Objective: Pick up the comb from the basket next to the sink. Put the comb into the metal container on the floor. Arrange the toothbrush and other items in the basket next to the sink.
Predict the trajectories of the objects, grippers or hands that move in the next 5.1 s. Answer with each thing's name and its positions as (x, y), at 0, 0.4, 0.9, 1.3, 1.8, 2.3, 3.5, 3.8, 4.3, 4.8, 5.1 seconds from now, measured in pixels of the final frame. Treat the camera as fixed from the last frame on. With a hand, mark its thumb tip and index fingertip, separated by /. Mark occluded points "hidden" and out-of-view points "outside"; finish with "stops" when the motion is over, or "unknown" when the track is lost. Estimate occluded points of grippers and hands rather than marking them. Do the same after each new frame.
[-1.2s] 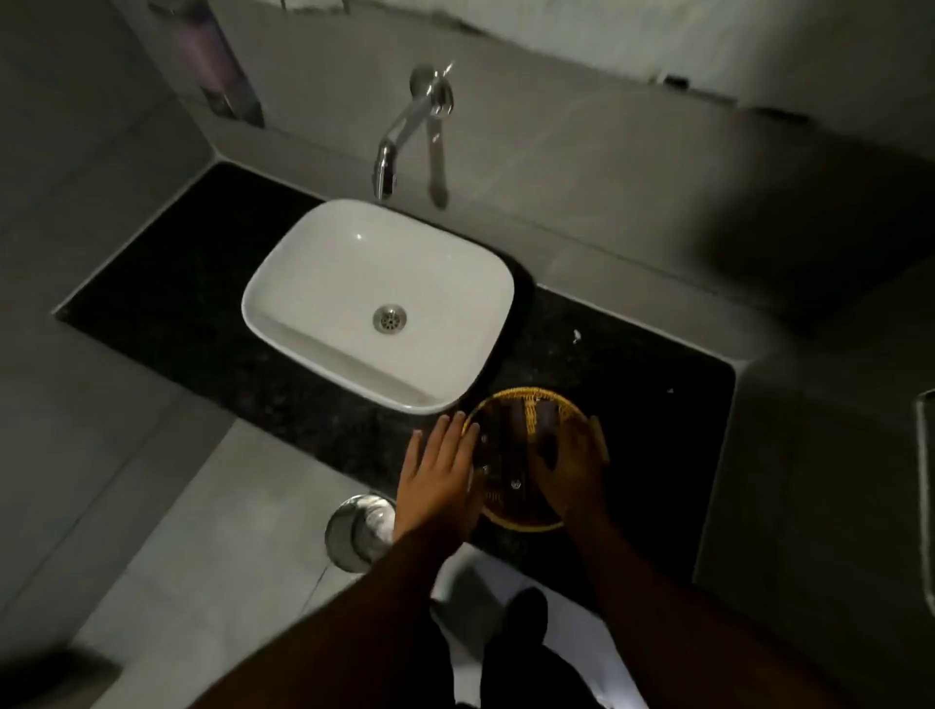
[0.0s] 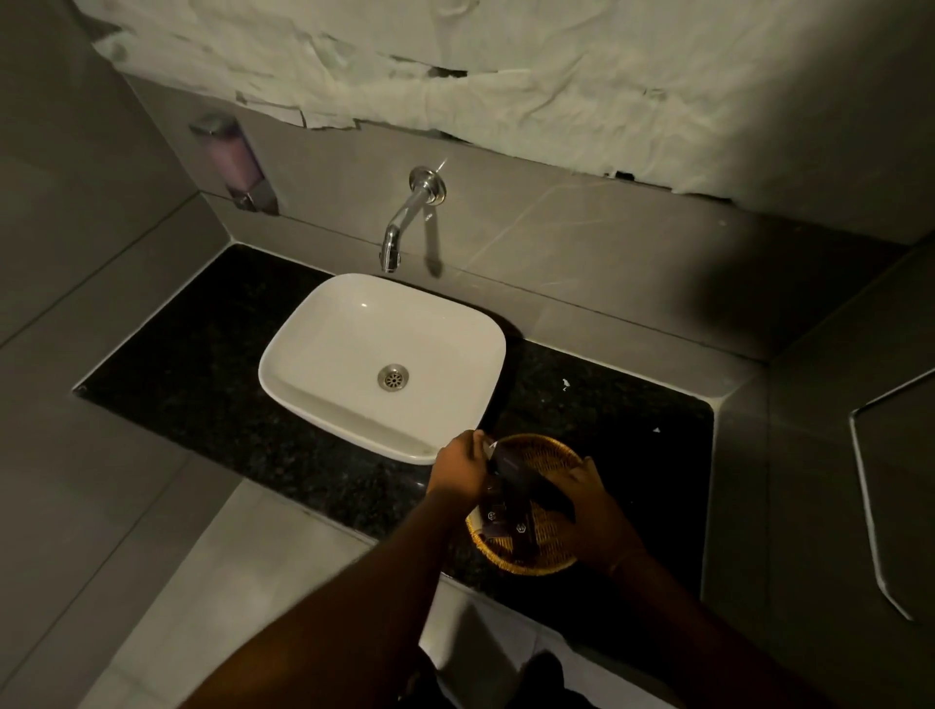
long dark cardboard box: (529, 479) (497, 449) (522, 478) (520, 479) (489, 467) (332, 472) hidden hidden hidden hidden hidden
white toothbrush: hidden hidden hidden hidden hidden (509, 491) (467, 555) (454, 504) (497, 495) (536, 486) (543, 473)
small toothpaste tube: hidden hidden hidden hidden hidden hidden (482, 573) (468, 532) (511, 533) (593, 537) (580, 511)
left hand: (478, 433)/(484, 456) (504, 442)/(512, 454) (515, 499)/(543, 450) (520, 465)/(542, 440) (471, 426)/(472, 411) (273, 541)/(285, 525) (301, 667)/(285, 632) (320, 587)/(331, 569) (503, 521)/(508, 506) (522, 506)/(524, 509) (531, 493)/(538, 507)
right hand: (551, 510)/(543, 477) (507, 504)/(500, 486) (543, 454)/(533, 465) (539, 494)/(513, 510) (535, 485)/(543, 536) (523, 486)/(536, 517) (485, 558)/(485, 595) (472, 518)/(475, 518) (507, 515)/(515, 523) (582, 539)/(587, 535) (573, 504)/(576, 498)

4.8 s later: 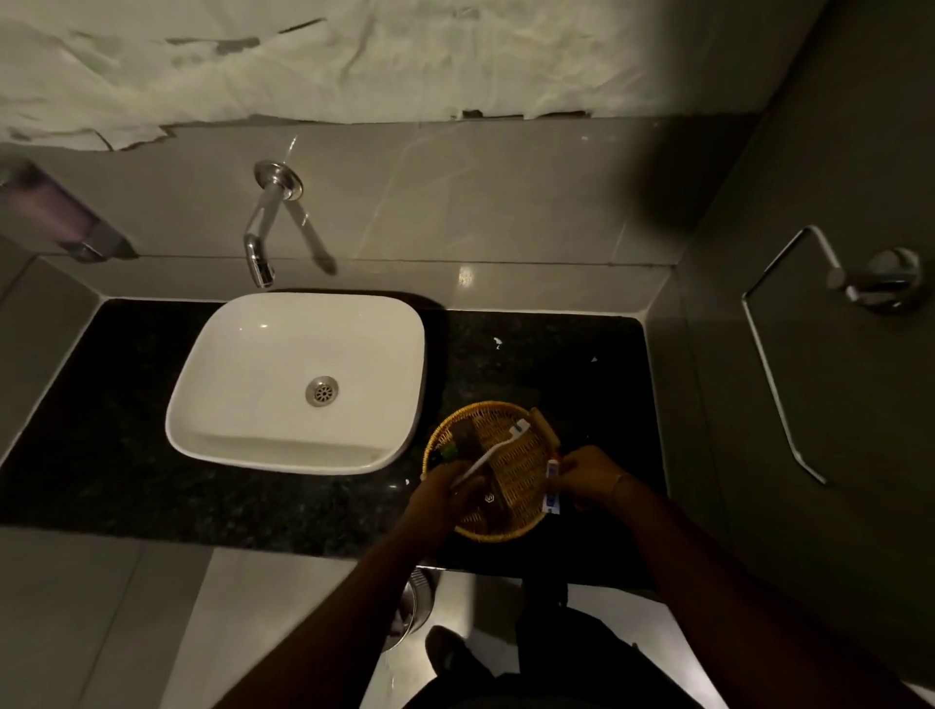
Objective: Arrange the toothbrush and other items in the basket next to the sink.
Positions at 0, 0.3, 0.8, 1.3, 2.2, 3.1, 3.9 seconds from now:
white toothbrush: (486, 456) (492, 439) (504, 459) (496, 450) (492, 453) (504, 449) (506, 457)
small toothpaste tube: (552, 487) (536, 464) (526, 458) (524, 463) (524, 457) stops
left hand: (477, 481)/(481, 482) (485, 464)/(497, 474) (483, 468)/(495, 472) (489, 452)/(485, 454) (509, 461)/(506, 465) (503, 457)/(506, 477) (507, 454)/(508, 464)
right hand: (542, 492)/(546, 486) (528, 461)/(531, 453) (520, 462)/(522, 459) (527, 464)/(543, 466) stops

